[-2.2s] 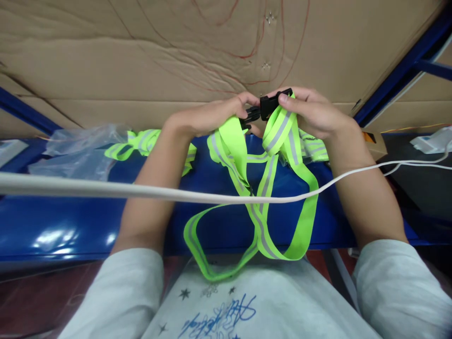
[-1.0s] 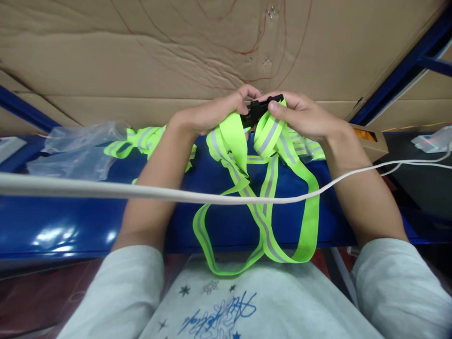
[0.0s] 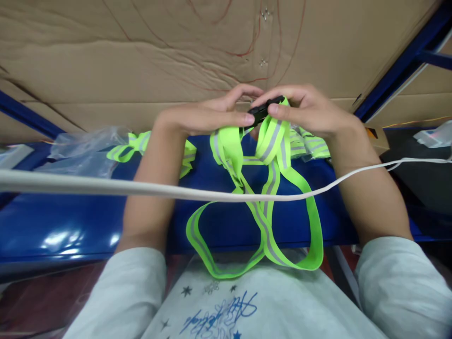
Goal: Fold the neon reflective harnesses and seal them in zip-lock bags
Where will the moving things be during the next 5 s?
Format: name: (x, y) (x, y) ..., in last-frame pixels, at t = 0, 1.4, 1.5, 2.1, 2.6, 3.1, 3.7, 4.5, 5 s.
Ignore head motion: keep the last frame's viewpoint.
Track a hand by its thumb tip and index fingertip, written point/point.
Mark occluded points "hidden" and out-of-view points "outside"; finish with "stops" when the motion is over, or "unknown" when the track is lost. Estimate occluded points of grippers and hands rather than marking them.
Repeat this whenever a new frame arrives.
neon reflective harness with black buckle: (260, 179) (264, 167) (264, 165) (264, 164) (269, 162) (268, 167) (265, 174) (263, 177) (258, 171)
left hand: (259, 126)/(259, 100) (234, 129)/(233, 124) (248, 137)/(239, 129) (243, 122)/(253, 108) (195, 124)/(195, 129) (236, 152)/(246, 137) (255, 138)/(248, 136) (228, 144)/(218, 155) unknown
right hand: (265, 106)/(252, 110) (280, 139)/(283, 137) (275, 129)/(279, 133) (284, 125)/(285, 124) (304, 110)/(303, 127) (311, 116)/(314, 129) (297, 132)/(299, 139) (318, 128)/(325, 138) (384, 114)/(370, 122)

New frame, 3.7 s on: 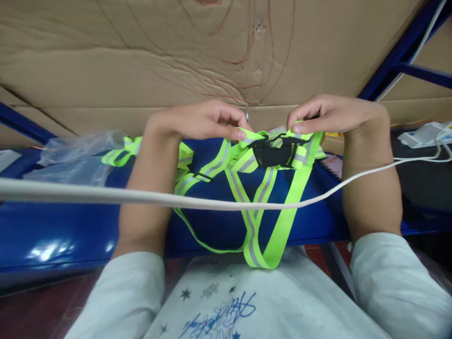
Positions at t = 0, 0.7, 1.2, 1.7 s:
left hand: (251, 141)/(244, 139) (226, 146)/(215, 157) unknown
right hand: (290, 134)/(292, 141) (308, 130)/(316, 140) (365, 118)/(355, 125) (309, 129)/(305, 123)

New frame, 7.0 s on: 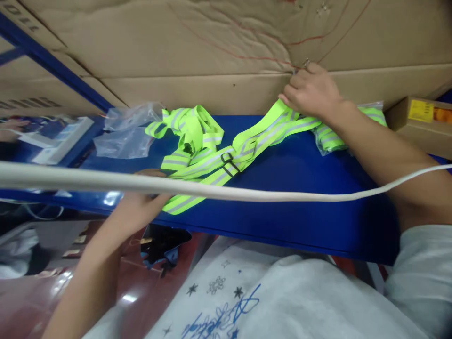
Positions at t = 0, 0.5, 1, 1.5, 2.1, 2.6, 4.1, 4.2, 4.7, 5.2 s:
neon reflective harness with black buckle: (237, 155) (236, 152) (246, 147) (260, 149) (262, 156) (263, 159) (266, 171) (266, 173) (272, 183) (280, 182)
right hand: (280, 97)/(294, 105) (231, 201)/(226, 190) (221, 212)/(225, 193) (281, 225)/(270, 195) (277, 223)/(269, 210) (274, 246)/(270, 220) (275, 206)/(275, 201) (275, 205)/(272, 200) (285, 241)/(279, 212) (292, 199)/(286, 190)

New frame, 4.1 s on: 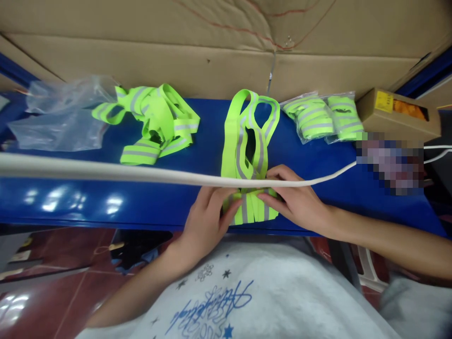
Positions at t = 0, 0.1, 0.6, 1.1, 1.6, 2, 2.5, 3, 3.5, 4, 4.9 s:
neon reflective harness with black buckle: (249, 162) (249, 164) (255, 174) (263, 173) (262, 180) (263, 186) (267, 198) (267, 200) (266, 196) (267, 191) (270, 186)
left hand: (237, 202)/(239, 194) (238, 203)/(241, 196) (252, 228)/(245, 207) (251, 185)/(246, 176) (243, 216)/(251, 192) (240, 230)/(253, 205) (250, 248)/(257, 216) (248, 244)/(256, 216) (249, 244)/(257, 217) (254, 237)/(265, 184) (244, 129)/(252, 122)
right hand: (259, 197)/(258, 192) (259, 196)/(255, 192) (270, 230)/(263, 203) (275, 189)/(269, 180) (278, 223)/(271, 193) (276, 175)/(271, 169) (244, 141)/(244, 125) (235, 134)/(236, 137) (251, 184)/(238, 156) (262, 130)/(252, 123) (280, 124)/(267, 123)

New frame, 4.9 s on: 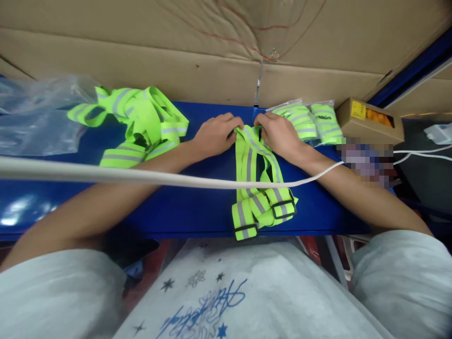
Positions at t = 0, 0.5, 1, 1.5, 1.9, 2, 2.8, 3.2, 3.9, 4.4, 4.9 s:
neon reflective harness with black buckle: (260, 188) (259, 189) (258, 185) (260, 182) (263, 175) (262, 175) (262, 174) (262, 174) (260, 157) (262, 156) (264, 145)
left hand: (234, 133)/(242, 126) (232, 130)/(239, 129) (239, 241)/(247, 212) (252, 213)/(251, 193) (255, 182)/(246, 175) (255, 182)/(242, 176) (256, 177)/(254, 173) (254, 202)/(254, 178) (257, 158)/(249, 145) (259, 175)/(253, 150) (266, 154)/(253, 140)
right hand: (268, 129)/(256, 128) (265, 127)/(255, 127) (288, 229)/(276, 193) (279, 212)/(271, 190) (275, 180)/(273, 175) (275, 181)/(273, 175) (267, 180)/(269, 167) (268, 200)/(262, 168) (261, 154)/(264, 145) (264, 176)/(264, 152) (267, 150)/(265, 142)

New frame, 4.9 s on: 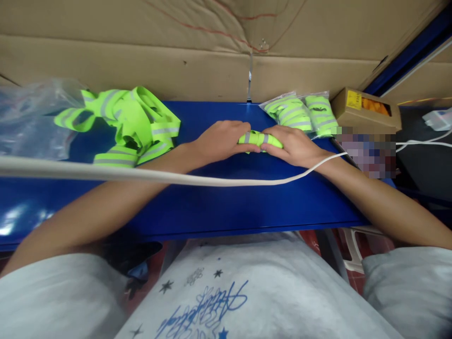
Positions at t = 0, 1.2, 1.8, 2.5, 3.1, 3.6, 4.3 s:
neon reflective harness with black buckle: (258, 140) (256, 138) (256, 149) (256, 125) (258, 125) (259, 130) (265, 161)
clear zip-lock bag: (34, 141) (34, 141) (34, 141) (34, 141) (34, 141) (34, 141) (21, 137)
left hand: (261, 150)/(247, 137) (262, 141)/(257, 125) (253, 155)/(251, 140) (261, 129)/(252, 118) (259, 129)/(254, 115) (262, 137)/(260, 103) (86, 144)/(27, 141)
right hand: (261, 146)/(260, 138) (260, 128)/(258, 128) (258, 165)/(251, 137) (257, 132)/(258, 123) (256, 136)/(256, 117) (256, 141)/(253, 117) (282, 159)/(262, 154)

